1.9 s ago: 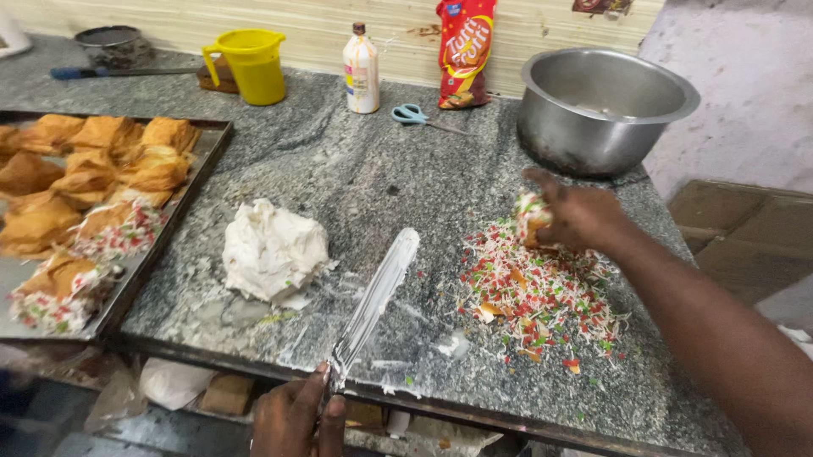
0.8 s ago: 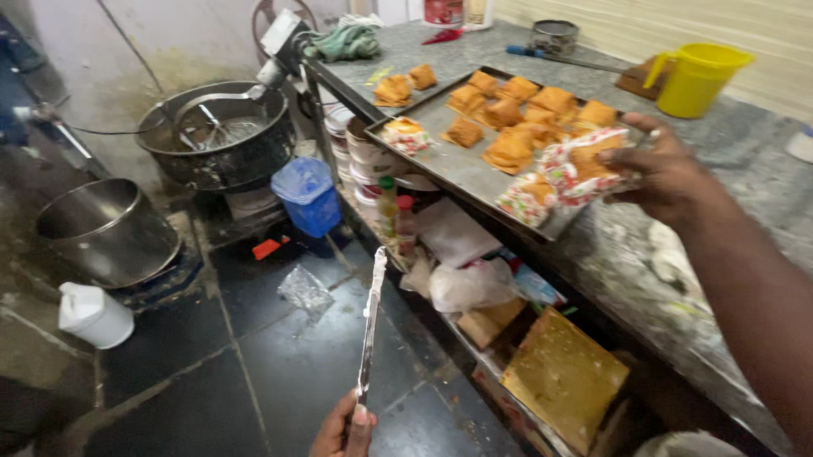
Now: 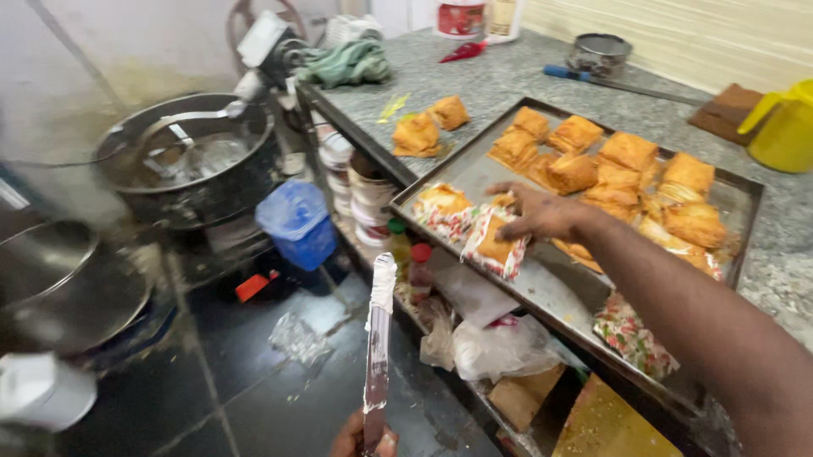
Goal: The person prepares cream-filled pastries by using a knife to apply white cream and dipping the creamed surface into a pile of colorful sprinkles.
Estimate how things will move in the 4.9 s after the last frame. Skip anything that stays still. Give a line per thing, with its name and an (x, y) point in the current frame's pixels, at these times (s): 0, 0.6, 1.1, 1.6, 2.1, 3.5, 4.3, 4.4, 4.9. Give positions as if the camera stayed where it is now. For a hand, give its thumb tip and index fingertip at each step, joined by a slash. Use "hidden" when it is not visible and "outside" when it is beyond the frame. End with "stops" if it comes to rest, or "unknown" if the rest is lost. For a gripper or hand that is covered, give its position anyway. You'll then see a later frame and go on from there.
metal palette knife: (379, 340) (396, 269) (389, 263) (399, 262) (395, 256) (315, 274) (464, 136) (501, 142) (751, 332)
sprinkle-coated cream pastry: (495, 241) (512, 264) stops
large square puff pastry: (513, 147) (513, 147) (513, 147) (513, 147) (513, 147) (513, 159) (486, 239) (516, 261) outside
small brown puff pastry: (524, 211) (528, 213) (548, 176) (526, 220) (527, 220) stops
left hand: (391, 421)/(385, 401) (372, 336)/(374, 319) (369, 331)/(369, 312) (387, 335)/(383, 326) (384, 329)/(379, 322) (340, 338)/(333, 330) (461, 229)/(462, 200) (490, 256)/(501, 227) outside/(688, 430)
right hand: (501, 237)/(493, 190) (527, 230)/(536, 192) (546, 193)/(540, 186) (530, 234)/(537, 194) (524, 230)/(535, 204) (506, 180)/(518, 137) (503, 294)/(504, 208) (514, 331)/(544, 243) outside

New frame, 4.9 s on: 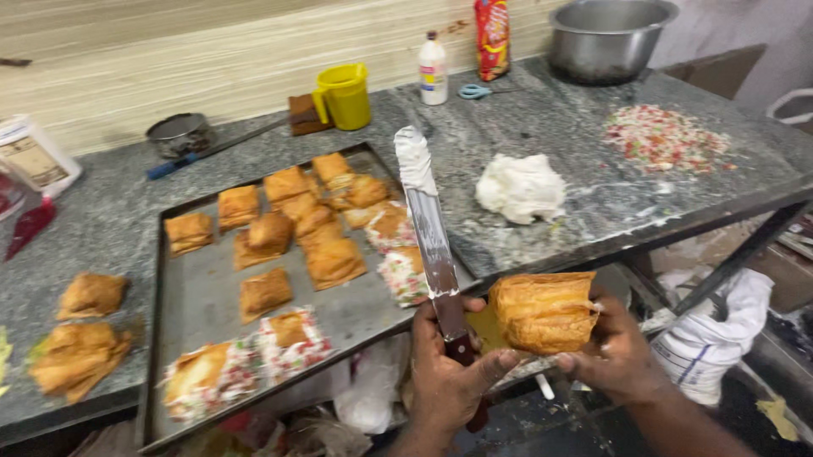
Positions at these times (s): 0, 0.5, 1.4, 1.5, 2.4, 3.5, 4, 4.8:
metal palette knife: (429, 228) (631, 212) (521, 227) (524, 234) (651, 239) (581, 253) (580, 229) (602, 215)
large square puff pastry: (544, 311) (672, 298) (684, 185) (687, 186) (699, 188) (728, 181) (722, 187) (721, 185)
left hand: (515, 355)/(467, 305) (676, 318)/(616, 286) (514, 297)/(506, 250) (522, 297)/(507, 256) (664, 308)/(645, 283) (603, 314)/(584, 292) (594, 273)/(596, 286) (628, 269)/(622, 283)
right hand: (557, 350)/(549, 295) (727, 297)/(664, 278) (724, 176)/(677, 173) (728, 177)/(675, 173) (742, 186)/(687, 172) (774, 179)/(711, 171) (765, 180)/(712, 171) (766, 174)/(701, 172)

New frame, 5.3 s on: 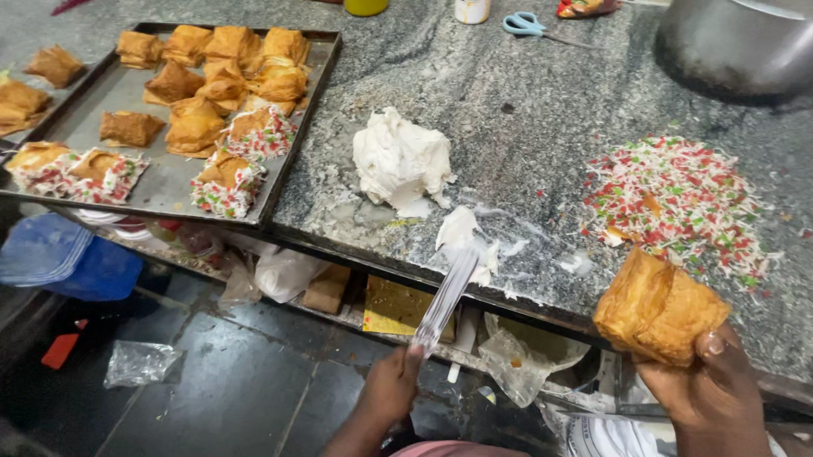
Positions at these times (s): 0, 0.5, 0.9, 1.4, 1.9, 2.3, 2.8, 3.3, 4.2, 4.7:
metal palette knife: (447, 297) (401, 253) (509, 294) (501, 282) (529, 278) (451, 275) (528, 316) (538, 302) (475, 285) (592, 328)
large square puff pastry: (661, 308) (647, 298) (697, 336) (701, 326) (725, 326) outside outside outside (743, 339) (643, 337)
left hand: (416, 347)/(414, 367) (350, 305)/(348, 304) (456, 323)/(451, 328) (441, 350)/(456, 312) (471, 331)/(471, 317) (395, 338)/(393, 319) (471, 350)/(463, 352) (447, 372)/(474, 339) (426, 357)/(432, 320) (489, 394)/(497, 367)
right hand: (707, 329)/(667, 273) (700, 329)/(656, 271) (757, 376)/(710, 307) (758, 362)/(707, 293) (790, 371)/(741, 302) outside outside outside outside/(767, 305) (706, 335)/(646, 302)

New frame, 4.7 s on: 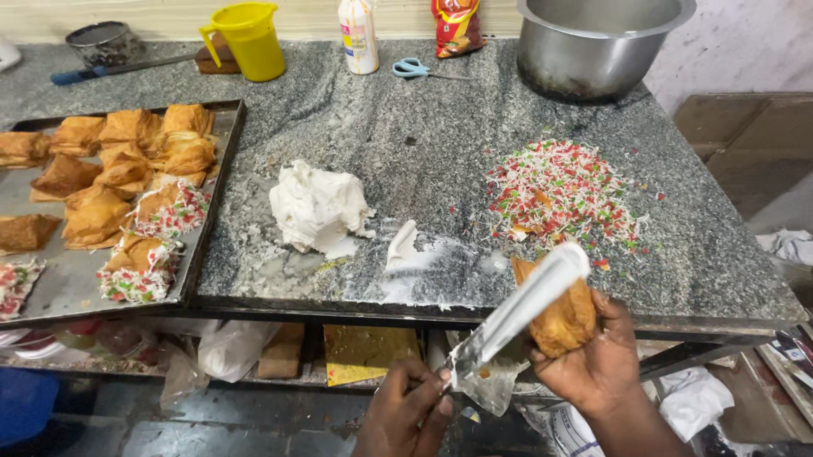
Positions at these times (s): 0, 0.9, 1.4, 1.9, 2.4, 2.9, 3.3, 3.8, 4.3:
metal palette knife: (514, 312) (455, 302) (490, 316) (499, 329) (488, 343) (494, 323) (465, 304) (476, 342) (384, 291)
large square puff pastry: (559, 307) (558, 313) (563, 299) (565, 301) (570, 293) (563, 281) (563, 279) (559, 293) (629, 263)
left hand: (445, 402)/(444, 373) (375, 392)/(383, 363) (413, 404)/(406, 393) (396, 392)/(401, 369) (422, 400)/(404, 391) (433, 396)/(422, 383) (407, 386)/(399, 372) (397, 400)/(391, 384) (348, 377)/(346, 356)
right hand: (602, 290)/(553, 277) (612, 305)/(545, 272) (610, 295)/(561, 255) (620, 289)/(563, 262) (615, 286)/(571, 261) (608, 277)/(570, 248) (602, 279)/(568, 248) (607, 277)/(563, 253) (651, 253)/(667, 231)

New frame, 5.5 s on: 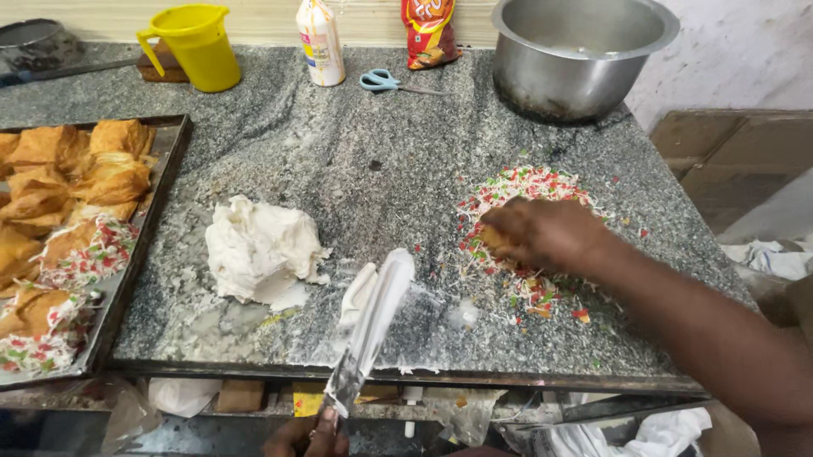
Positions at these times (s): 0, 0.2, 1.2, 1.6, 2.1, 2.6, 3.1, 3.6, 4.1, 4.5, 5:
metal palette knife: (370, 330) (340, 332) (397, 315) (395, 309) (362, 324) (292, 370) (388, 375) (453, 346) (428, 347) (459, 361) (436, 332)
large square puff pastry: (506, 236) (566, 185) (588, 245) (523, 258) (479, 281) (515, 283) (519, 283) (513, 308) (507, 348) (512, 315) (516, 313)
left hand: (327, 414)/(330, 421) (318, 401)/(317, 405) (355, 403)/(354, 390) (357, 403)/(367, 390) (328, 429)/(336, 407) outside/(231, 418) outside/(322, 424) (383, 434)/(374, 425) (355, 434)/(360, 409) (378, 427)/(355, 428) (381, 436)/(377, 420)
right hand: (502, 255)/(488, 215) (572, 176)/(566, 154) (599, 240)/(626, 208) (555, 262)/(521, 234) (520, 276)/(496, 263) (553, 290)/(527, 252) (562, 285)/(535, 255) (558, 283)/(509, 276) (550, 302)/(484, 297) (553, 289)/(494, 281) (561, 284)/(517, 269)

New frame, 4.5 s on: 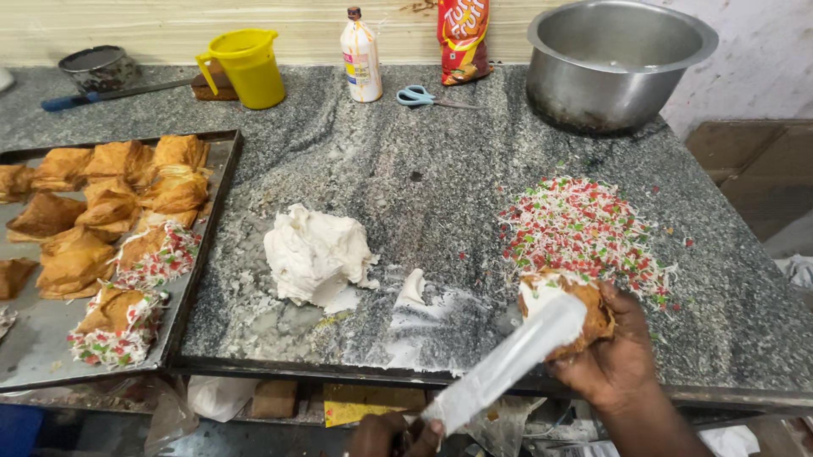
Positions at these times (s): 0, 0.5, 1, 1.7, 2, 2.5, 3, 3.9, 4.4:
metal palette knife: (504, 363) (486, 332) (492, 336) (426, 337) (415, 336) (397, 328) (380, 324) (466, 205) (457, 211)
large square puff pastry: (567, 312) (570, 311) (579, 315) (648, 209) (595, 238) (580, 187) (596, 178) (549, 306) (555, 290)
left hand: (427, 426)/(403, 428) (435, 432)/(431, 415) (426, 425)/(424, 413) (389, 422)/(376, 427) (379, 423)/(373, 444) (367, 418)/(366, 436) (397, 394)/(366, 389) (530, 317)/(449, 264) (440, 328)/(436, 306)
right hand: (609, 286)/(546, 280) (616, 281)/(568, 269) (622, 286)/(576, 270) (636, 213)/(690, 189) (580, 259)/(604, 212) (565, 203)/(597, 160) (609, 162)/(607, 155) (594, 316)/(577, 267) (569, 307)/(581, 257)

